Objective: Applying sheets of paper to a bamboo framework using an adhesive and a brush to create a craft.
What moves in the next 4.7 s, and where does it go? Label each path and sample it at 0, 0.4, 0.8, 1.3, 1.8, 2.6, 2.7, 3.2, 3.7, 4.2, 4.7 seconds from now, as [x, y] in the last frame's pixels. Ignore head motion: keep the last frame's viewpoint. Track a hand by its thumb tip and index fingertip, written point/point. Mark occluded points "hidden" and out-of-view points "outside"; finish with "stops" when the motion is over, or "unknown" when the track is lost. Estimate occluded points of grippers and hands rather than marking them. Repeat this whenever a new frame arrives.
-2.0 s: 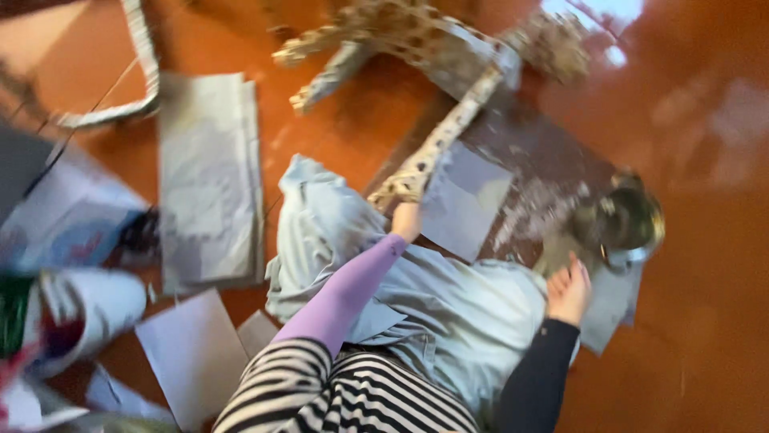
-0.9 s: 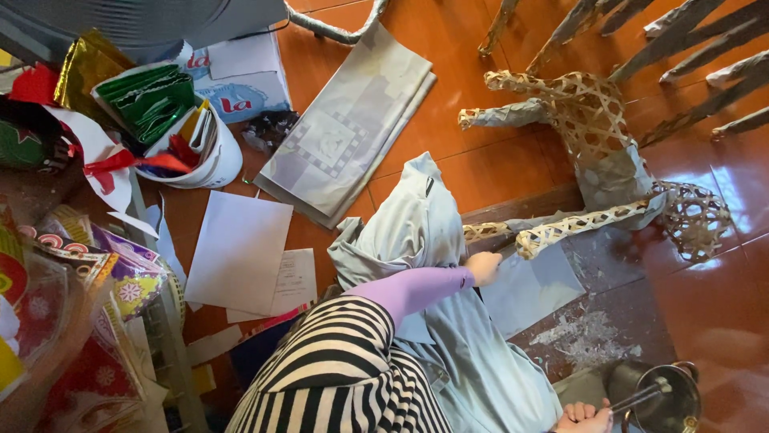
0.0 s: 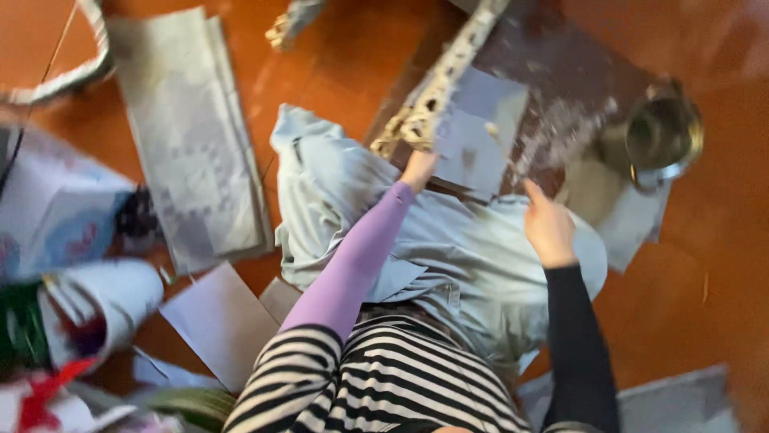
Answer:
woven bamboo animal frame: [451, 66] [451, 66] [451, 66] [451, 66] [451, 66] [451, 66] [451, 66] [451, 66] [451, 66] outside outside
long-handled glue brush: [509, 156] [472, 125] [481, 191] [511, 208] [511, 115] [652, 166] [626, 161] [681, 216] stops
grey patterned paper sheet: [475, 130] [482, 131] [478, 133] [479, 135] [474, 130] [482, 137] [477, 131] [476, 140] [485, 147] [537, 234] [522, 285]
left hand: [439, 151]/[436, 132] [441, 154]/[446, 156] [437, 152]/[443, 152] [435, 152]/[441, 153] [433, 149]/[440, 150] [441, 137]/[444, 138] [436, 143]/[440, 146] [446, 153]/[451, 158] [438, 123]/[445, 129] [475, 105]/[481, 98] [504, 191]/[530, 142]
right hand: [530, 207]/[527, 184] [468, 178]/[474, 149] [482, 243]/[482, 232] [510, 245]/[511, 243] [500, 150]/[499, 145] [621, 173]/[617, 167] [624, 170]/[613, 163] [566, 178]/[561, 174] [526, 181]/[523, 171] [555, 264]/[553, 254] [560, 305]/[546, 286]

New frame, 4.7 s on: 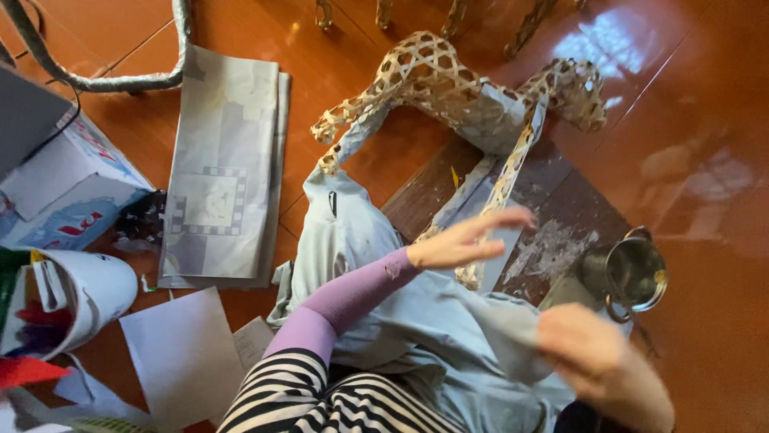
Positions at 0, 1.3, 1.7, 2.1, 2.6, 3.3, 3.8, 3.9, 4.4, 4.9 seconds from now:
woven bamboo animal frame: [463, 99] [463, 99] [463, 99] [462, 100] [463, 102] [453, 99] [460, 99] [464, 96] [478, 92] [476, 81]
grey patterned paper sheet: [511, 337] [481, 174] [488, 171] [482, 169] [487, 165] [484, 172] [495, 181] [501, 179] [512, 151] [515, 138]
left hand: [503, 251]/[526, 218] [440, 141]/[447, 152] [441, 150]/[445, 161] [437, 163]/[438, 178] [525, 155]/[531, 130] [512, 160]/[522, 117] [525, 157]/[525, 118] [530, 155]/[530, 116] [469, 192]/[479, 210] [505, 168]/[511, 137]
right hand: [542, 361]/[532, 340] [559, 122]/[552, 142] [579, 115]/[588, 124] [509, 148]/[548, 132] [494, 150]/[546, 135] [477, 232]/[458, 220] [512, 209]/[497, 181] [502, 210]/[495, 197] [469, 166]/[501, 146] [474, 197]/[456, 194]

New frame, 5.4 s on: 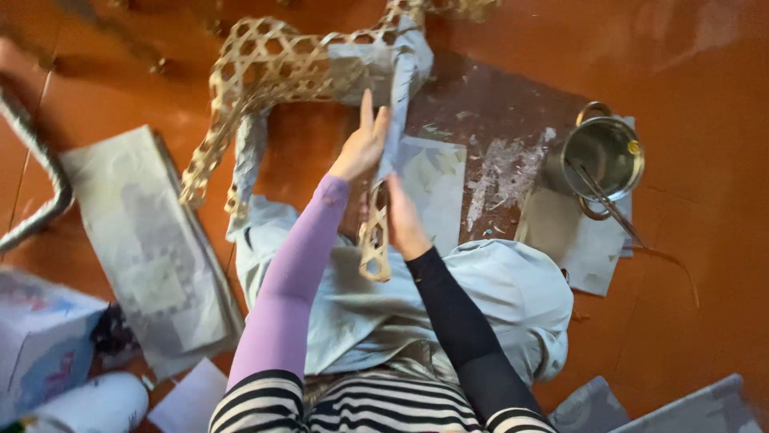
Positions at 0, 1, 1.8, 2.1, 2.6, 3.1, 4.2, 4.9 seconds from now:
woven bamboo animal frame: [324, 66] [394, 96] [405, 110] stops
long-handled glue brush: [608, 204] [608, 204] [615, 189] [620, 183] [565, 191] [427, 166] [443, 164] [482, 238]
grey patterned paper sheet: [396, 108] [569, 60] stops
grey patterned paper sheet: [430, 190] [430, 190] [437, 176] [439, 168] [435, 170] [447, 169] [450, 164] [446, 178]
left hand: [384, 113]/[360, 93] [379, 145]/[377, 138] [402, 214]/[393, 204] [404, 208]/[387, 194] [408, 206]/[396, 196] [410, 201]/[410, 200] [411, 204]/[412, 205] [409, 189]/[413, 188]
right hand: [391, 174]/[368, 192] [634, 180]/[599, 160] [626, 203]/[629, 202] [623, 192]/[627, 186] [564, 239]/[554, 228] [436, 205]/[435, 174] [444, 204]/[446, 175] [489, 276]/[494, 262]

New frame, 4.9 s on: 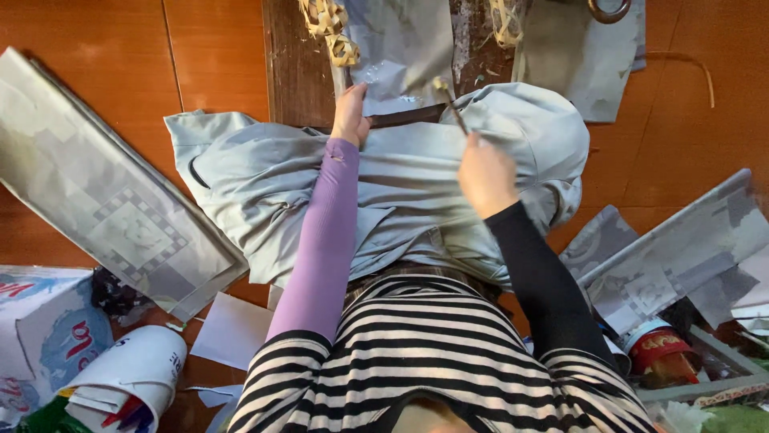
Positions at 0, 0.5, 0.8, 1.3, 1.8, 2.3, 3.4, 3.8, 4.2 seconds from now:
long-handled glue brush: [457, 114] [433, 3] [429, 86] [387, 9] [409, 114] [573, 8] [600, 3] stops
grey patterned paper sheet: [402, 54] [383, 38] [387, 38] [385, 33] [386, 25] [380, 40] [400, 41] [400, 41] [390, 37]
left hand: [364, 82]/[369, 79] [356, 87]/[361, 83] [356, 85]/[360, 82] [353, 86]/[347, 83] [356, 78]/[360, 74] [360, 87]/[341, 70] [335, 95]/[323, 97] [331, 91]/[322, 89] [328, 83]/[322, 86]
right hand: [474, 156]/[477, 140] [437, 60]/[449, 24] [432, 131]/[445, 98] [409, 56]/[405, 46] [439, 145]/[441, 148] [596, 15]/[561, 2] [414, 106]/[408, 92] [371, 120]/[360, 97] [370, 124]/[359, 99]

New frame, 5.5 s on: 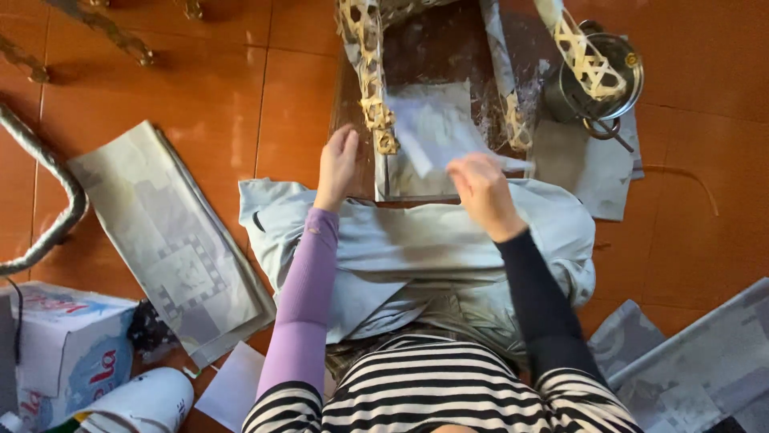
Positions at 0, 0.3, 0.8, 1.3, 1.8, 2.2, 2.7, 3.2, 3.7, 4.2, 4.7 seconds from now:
woven bamboo animal frame: [390, 12] [421, 6] [422, 22] [422, 22] [416, 27] [413, 32] [390, 66] [395, 59] [403, 43] stops
grey patterned paper sheet: [548, 12] [532, 1] outside outside outside [514, 11] [534, 49] [551, 55] [555, 44] [556, 46] [543, 43]
grey patterned paper sheet: [442, 135] [423, 224] [406, 157] [422, 168] [403, 158] [384, 131] [391, 124] [395, 132] [395, 132] [395, 133] [391, 129]
left hand: [355, 134]/[356, 126] [389, 146]/[393, 131] [360, 137]/[372, 143] [384, 152]/[384, 167] [374, 142]/[375, 147] [405, 139]/[374, 121] [425, 147]/[373, 119] [420, 147]/[399, 125] [418, 146]/[400, 126] [418, 147]/[400, 127] [409, 137]/[395, 125]
right hand: [455, 173]/[453, 169] [443, 213]/[435, 209] [402, 76]/[400, 65] [405, 84]/[418, 33] [389, 117]/[406, 86] [383, 105]/[402, 92] [415, 178]/[408, 170] [430, 168]/[418, 168] [418, 134]/[420, 127] [413, 135]/[414, 135] [408, 120]/[407, 125]

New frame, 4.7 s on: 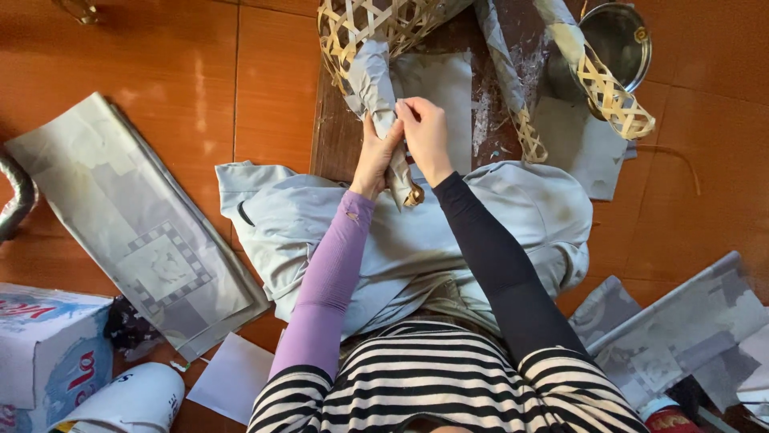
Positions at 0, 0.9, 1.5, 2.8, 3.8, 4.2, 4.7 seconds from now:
woven bamboo animal frame: [394, 18] outside outside outside stops
grey patterned paper sheet: [560, 24] [582, 22] hidden hidden hidden hidden hidden
grey patterned paper sheet: [382, 114] [369, 100] outside outside stops
glue-stained pale paper sheet: [442, 90] [442, 90] [442, 90] [454, 49] [609, 128] [563, 131] [563, 131]
left hand: [401, 121]/[384, 106] [380, 157]/[369, 143] [323, 28]/[303, 6] [375, 132]/[375, 108] [272, 105]/[273, 97] [170, 218]/[171, 219] [213, 224]/[207, 229]
right hand: [399, 102]/[399, 107] [460, 95]/[470, 80] [599, 31]/[610, 14] [470, 105]/[466, 101] [626, 157]/[650, 154] [460, 136]/[461, 133] [438, 142]/[442, 148]

